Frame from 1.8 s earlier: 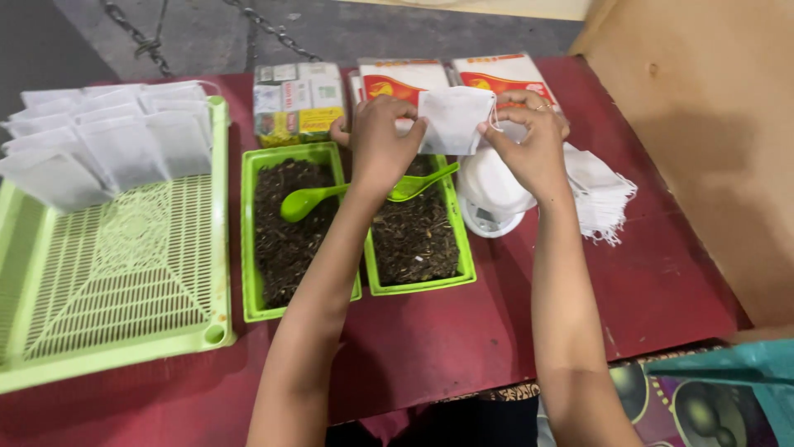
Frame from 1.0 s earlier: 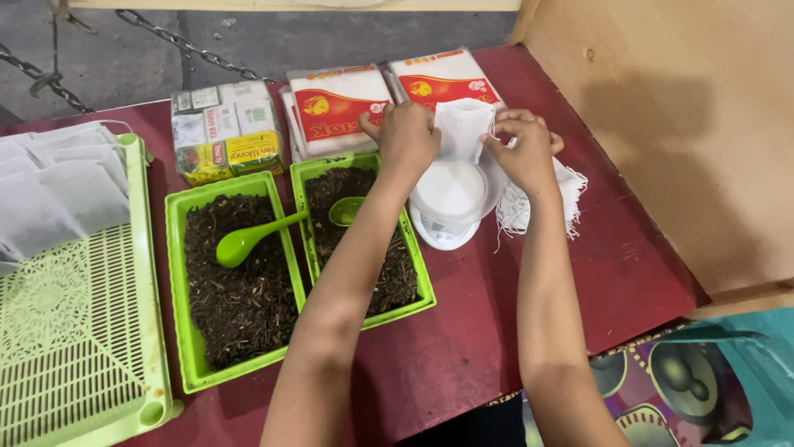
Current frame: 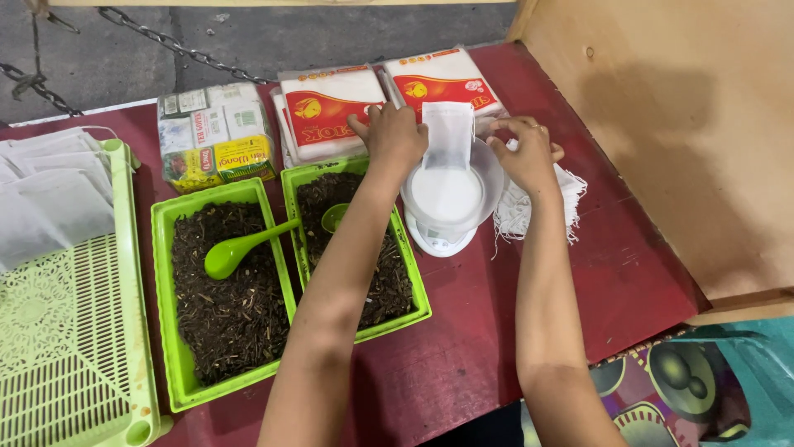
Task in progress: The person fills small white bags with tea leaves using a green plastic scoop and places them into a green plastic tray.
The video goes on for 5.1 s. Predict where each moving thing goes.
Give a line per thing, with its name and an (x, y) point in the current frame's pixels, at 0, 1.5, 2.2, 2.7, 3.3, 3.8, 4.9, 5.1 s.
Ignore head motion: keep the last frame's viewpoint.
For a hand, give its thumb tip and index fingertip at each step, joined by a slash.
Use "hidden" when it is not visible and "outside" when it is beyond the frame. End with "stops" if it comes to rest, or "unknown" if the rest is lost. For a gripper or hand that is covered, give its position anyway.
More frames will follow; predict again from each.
small white tea bag: (447, 135) (451, 135) (421, 120) (231, 118) (49, 194) outside outside outside
left hand: (422, 128)/(409, 125) (431, 130)/(429, 126) (391, 108)/(386, 107) (190, 118)/(186, 117) outside outside (37, 193)/(27, 178) (147, 167)/(153, 163)
right hand: (491, 142)/(490, 128) (473, 143)/(476, 139) (440, 129)/(441, 125) (260, 127)/(268, 123) (92, 191)/(99, 193) (23, 230)/(35, 227) (92, 198)/(89, 192) (171, 168)/(171, 164)

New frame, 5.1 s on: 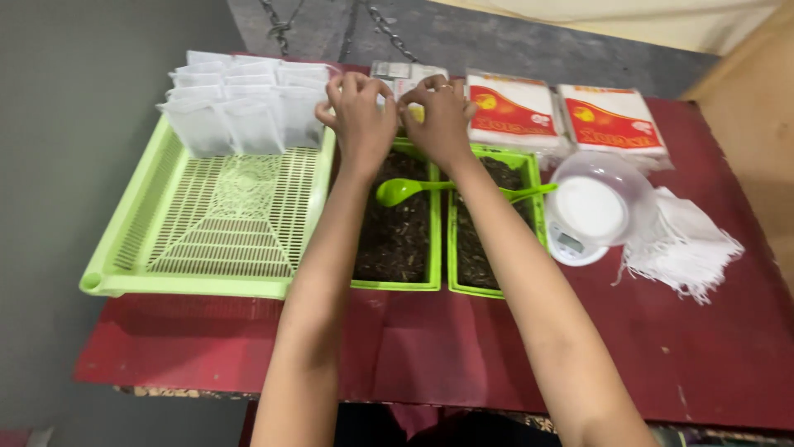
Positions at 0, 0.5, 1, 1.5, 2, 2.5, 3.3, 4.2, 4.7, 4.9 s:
small white tea bag: hidden hidden hidden (667, 202) (679, 188) (615, 156) (474, 176) (473, 189) (483, 185) (484, 182)
left hand: (387, 101)/(391, 99) (532, 121)/(533, 131) (648, 171)/(646, 166) (664, 201)/(662, 193) (669, 197)/(669, 178) (600, 149)/(611, 125) (445, 181)/(453, 178) (456, 177)/(460, 167) (469, 176)/(470, 164) (461, 177)/(445, 170)
right hand: (401, 107)/(400, 104) (559, 125)/(556, 121) (687, 192)/(693, 180) (662, 212)/(670, 202) (691, 182)/(696, 179) (615, 145)/(603, 152) (493, 179)/(482, 167) (491, 177)/(488, 173) (488, 180)/(493, 180) (492, 178)/(495, 175)

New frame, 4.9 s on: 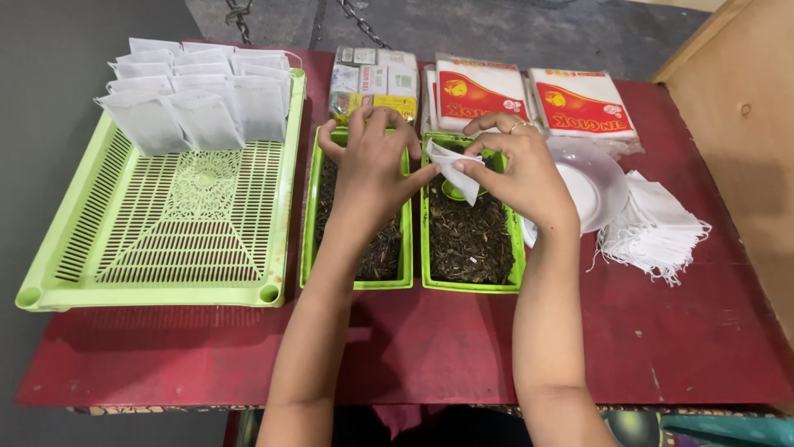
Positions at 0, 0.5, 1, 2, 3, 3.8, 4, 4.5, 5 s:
small white tea bag: (455, 171) (444, 179) (438, 172) (450, 174) stops
left hand: (430, 168)/(413, 161) (429, 166)/(427, 165) (415, 154)/(416, 152) (418, 160)/(424, 157) (427, 163)/(428, 152) (434, 165)/(432, 154) stops
right hand: (462, 167)/(466, 164) (452, 173)/(454, 168) (457, 187)/(442, 151) (452, 171)/(465, 167) (458, 168)/(452, 156) (457, 173)/(459, 161) (456, 171)/(459, 165) stops

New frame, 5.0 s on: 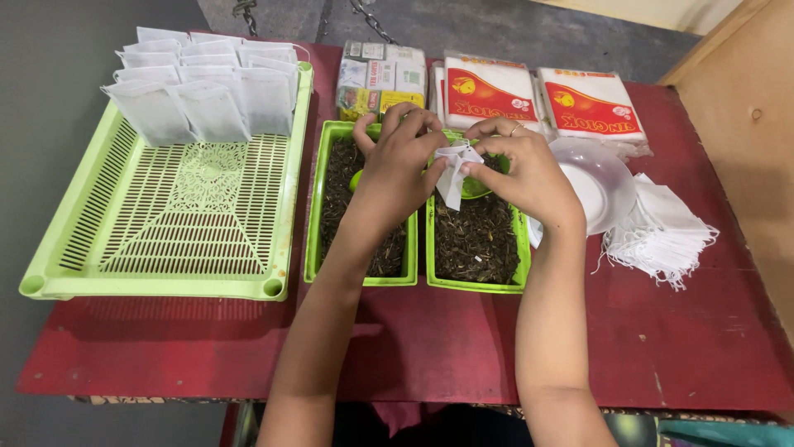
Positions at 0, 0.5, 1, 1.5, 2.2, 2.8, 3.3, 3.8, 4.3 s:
left hand: (441, 164)/(441, 153) (442, 162)/(441, 152) (434, 149)/(433, 143) (451, 159)/(442, 127) (466, 200)/(447, 145) (440, 204)/(432, 169) (464, 199)/(451, 155) (447, 185)/(443, 162) (448, 188)/(442, 162)
right hand: (467, 172)/(471, 165) (466, 173)/(471, 164) (469, 152)/(472, 140) (472, 152)/(476, 146) (476, 155)/(479, 151) (479, 156)/(481, 150) (470, 160)/(472, 153) (466, 163)/(468, 158) (465, 163)/(463, 155)

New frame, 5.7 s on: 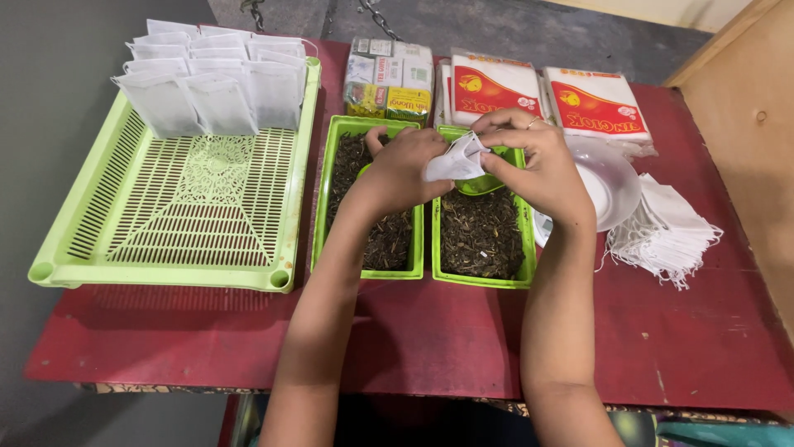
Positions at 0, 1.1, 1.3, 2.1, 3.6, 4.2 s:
small white tea bag: (455, 160) (443, 156) (432, 151) (434, 154) stops
green plastic scoop: (486, 183) (486, 183) (486, 183) (490, 169) (497, 162) (495, 179)
left hand: (451, 186)/(445, 162) (443, 180)/(438, 152) (427, 174)/(420, 144) (423, 177)/(421, 152) stops
right hand: (474, 159)/(473, 149) (489, 158)/(490, 125) (517, 177)/(525, 165) (508, 170)/(503, 162) (520, 160)/(517, 153) (508, 174)/(503, 168)

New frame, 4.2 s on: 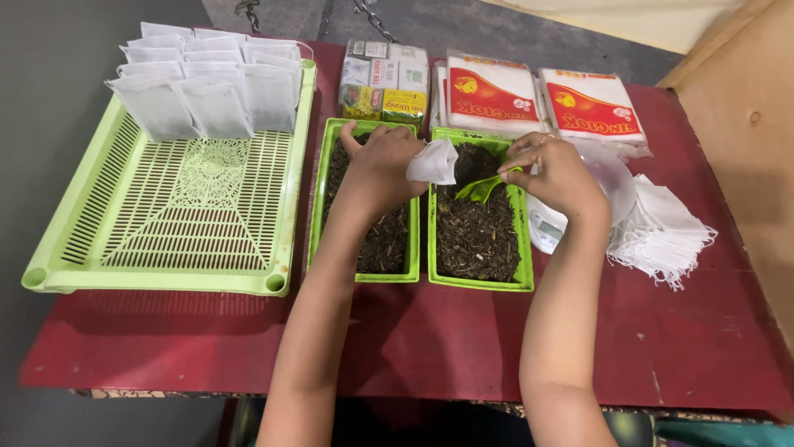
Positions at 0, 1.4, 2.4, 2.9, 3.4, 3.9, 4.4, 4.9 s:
small white tea bag: (433, 163) (431, 161) (431, 163) (427, 164) (432, 173) (455, 172) stops
green plastic scoop: (489, 184) (486, 179) (484, 181) (499, 173) (516, 155) (512, 153) (510, 146) (518, 140)
left hand: (421, 183)/(418, 160) (421, 185)/(418, 161) (423, 189)/(420, 160) (419, 189)/(415, 164) (423, 194)/(414, 172) (442, 191)/(435, 169) (465, 196)/(446, 177) (460, 194)/(445, 173)
right hand: (503, 177)/(498, 171) (504, 175)/(499, 166) (504, 171)/(500, 166) (532, 152)/(530, 151) (565, 130)/(563, 133) (544, 131)/(546, 135) (538, 129)/(537, 133) (568, 120)/(564, 123)

